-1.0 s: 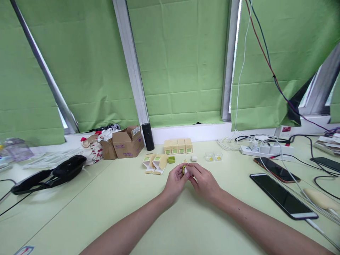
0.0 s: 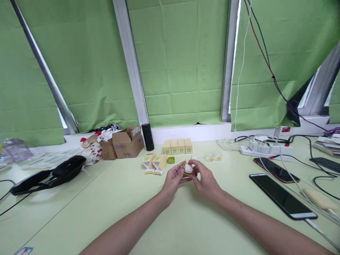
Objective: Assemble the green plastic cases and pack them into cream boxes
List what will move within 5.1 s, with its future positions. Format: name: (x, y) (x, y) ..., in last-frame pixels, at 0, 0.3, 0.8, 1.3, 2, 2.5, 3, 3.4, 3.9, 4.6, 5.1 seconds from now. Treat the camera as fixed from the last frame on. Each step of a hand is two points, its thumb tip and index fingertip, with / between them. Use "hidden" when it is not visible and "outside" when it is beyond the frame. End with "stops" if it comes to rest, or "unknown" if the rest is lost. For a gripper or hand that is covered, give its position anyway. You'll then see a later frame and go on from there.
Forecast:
green plastic lid with white insert: (187, 169) (187, 168) (187, 168) (187, 171) (183, 164) (181, 164) stops
clear plastic case with yellow sticker: (217, 157) (217, 157) (217, 157) (217, 157) (217, 157) (217, 157) (219, 156) (212, 152) (199, 158) (195, 165) (191, 170)
left hand: (186, 168)/(187, 161) (183, 165)/(183, 161) (181, 171)/(183, 161) (183, 176)/(189, 166) (183, 167)/(182, 163) (179, 161)/(182, 166) (177, 160)/(181, 167) (176, 160)/(179, 169) (175, 160)/(180, 169) (174, 159)/(179, 164) (177, 160)/(180, 165)
right hand: (192, 174)/(188, 164) (192, 173)/(189, 164) (190, 167)/(188, 163) (190, 166)/(186, 169) (206, 158)/(203, 158) (221, 158)/(218, 154) (222, 156)/(220, 155) (214, 148)/(215, 148) (204, 153)/(203, 154) (199, 157)/(196, 162) (190, 168)/(193, 161)

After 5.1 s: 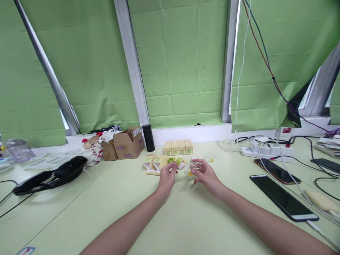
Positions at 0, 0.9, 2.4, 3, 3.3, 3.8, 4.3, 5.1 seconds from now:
green plastic lid with white insert: (180, 164) (184, 167) (186, 170) (187, 168) (188, 167) (190, 166) stops
left hand: (178, 161)/(180, 165) (182, 164)/(184, 170) (186, 169)/(187, 168) stops
right hand: (191, 169)/(193, 162) (190, 175)/(193, 168) (188, 177)/(189, 166) (189, 172)/(190, 165) (190, 171)/(190, 165) (195, 167)/(192, 162) stops

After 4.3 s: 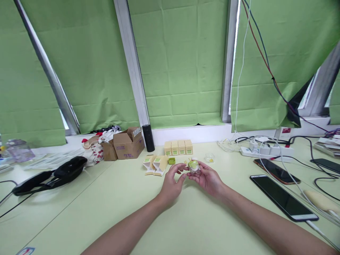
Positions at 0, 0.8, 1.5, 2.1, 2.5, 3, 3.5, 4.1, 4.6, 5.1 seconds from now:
green plastic lid with white insert: (193, 165) (190, 165) (187, 169) (185, 168) (185, 172) (185, 176) stops
clear plastic case with yellow sticker: (193, 168) (191, 167) (188, 170) (187, 171) (186, 176) (186, 180) stops
cream cardboard box with green label: (160, 164) (160, 164) (160, 164) (160, 164) (160, 164) (160, 164) (160, 164) (160, 163) (161, 161) (166, 153)
left hand: (186, 174)/(187, 166) (186, 171)/(185, 163) (190, 175)/(186, 163) (186, 175)/(184, 163) (185, 178)/(185, 168) (187, 183)/(187, 173) (165, 165)/(165, 165) (159, 166)/(161, 168) (158, 164)/(162, 165) (165, 164)/(169, 166)
right hand: (197, 166)/(193, 161) (196, 165)/(194, 160) (189, 175)/(193, 159) (195, 177)/(193, 158) (200, 176)/(195, 161) (200, 178)/(194, 162) (198, 174)/(194, 163) (197, 173)/(193, 163) (197, 173)/(193, 163) (195, 170)/(194, 162)

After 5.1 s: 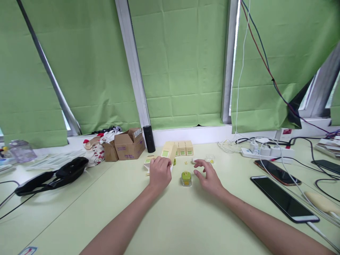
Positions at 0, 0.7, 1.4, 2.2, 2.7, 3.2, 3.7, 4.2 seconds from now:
cream cardboard box with green label: (168, 154) (195, 161) (191, 175) (186, 177) (180, 166) (180, 158) (184, 160) (187, 164)
left hand: (166, 165)/(170, 167) (186, 179)/(189, 181) (179, 174)/(183, 165) (177, 173)/(182, 171) (180, 171)/(177, 159) (177, 165)/(172, 152) (180, 165)/(177, 158) (182, 170)/(179, 158)
right hand: (196, 170)/(194, 163) (193, 168)/(195, 161) (194, 180)/(190, 167) (199, 176)/(193, 164) (198, 175)/(194, 164) (197, 173)/(194, 163) (195, 175)/(189, 162) (195, 171)/(190, 162)

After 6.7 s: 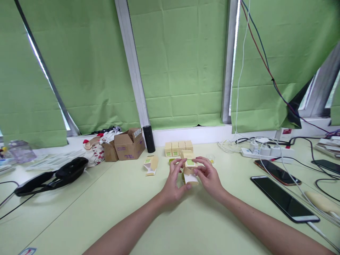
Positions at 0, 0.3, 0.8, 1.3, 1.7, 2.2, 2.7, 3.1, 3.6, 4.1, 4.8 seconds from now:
cream cardboard box with green label: (189, 166) (189, 166) (187, 165) (187, 165) (187, 165) (186, 164) (186, 164) (186, 164) (185, 160) (181, 161) (174, 160)
left hand: (192, 186)/(187, 160) (189, 179)/(186, 161) (187, 174)/(184, 163) (185, 173)/(184, 165) (186, 172)/(183, 165) (187, 175)/(183, 165) (187, 173)/(183, 166) (187, 173)/(183, 166) (185, 172)/(181, 160) (183, 169)/(177, 159) (175, 165)/(168, 158)
right hand: (195, 168)/(192, 161) (193, 170)/(191, 163) (196, 171)/(191, 164) (194, 173)/(190, 165) (192, 176)/(190, 166) (191, 174)/(189, 165) (191, 173)/(189, 166) (192, 173)/(189, 166) (189, 178)/(186, 164) (189, 183)/(188, 160) (189, 183)/(185, 170)

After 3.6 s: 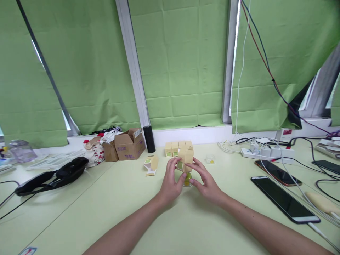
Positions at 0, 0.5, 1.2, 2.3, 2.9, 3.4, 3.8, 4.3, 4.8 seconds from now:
green plastic lid with white insert: (188, 177) (188, 177) (186, 176) (196, 172) (196, 172) (200, 155) (194, 162) (193, 166) (192, 169)
clear plastic case with yellow sticker: (187, 182) (187, 182) (186, 182) (196, 177) (196, 177) (197, 159) (192, 165) (192, 168) (191, 173)
cream cardboard box with green label: (185, 160) (181, 162) (174, 161) (184, 175) (185, 177) (188, 180) (190, 183) stops
left hand: (185, 172)/(182, 160) (183, 169)/(177, 159) (175, 166)/(168, 158) (179, 166)/(179, 166) (177, 172)/(179, 163) (180, 174)/(182, 165) (184, 174)/(185, 166) (184, 175)/(185, 166) (183, 177)/(185, 167)
right hand: (189, 178)/(186, 164) (189, 183)/(188, 161) (189, 183)/(186, 170) (199, 178)/(196, 171) (199, 177)/(196, 171) (202, 160)/(202, 153) (196, 168)/(193, 159) (196, 170)/(192, 161) (196, 174)/(190, 165)

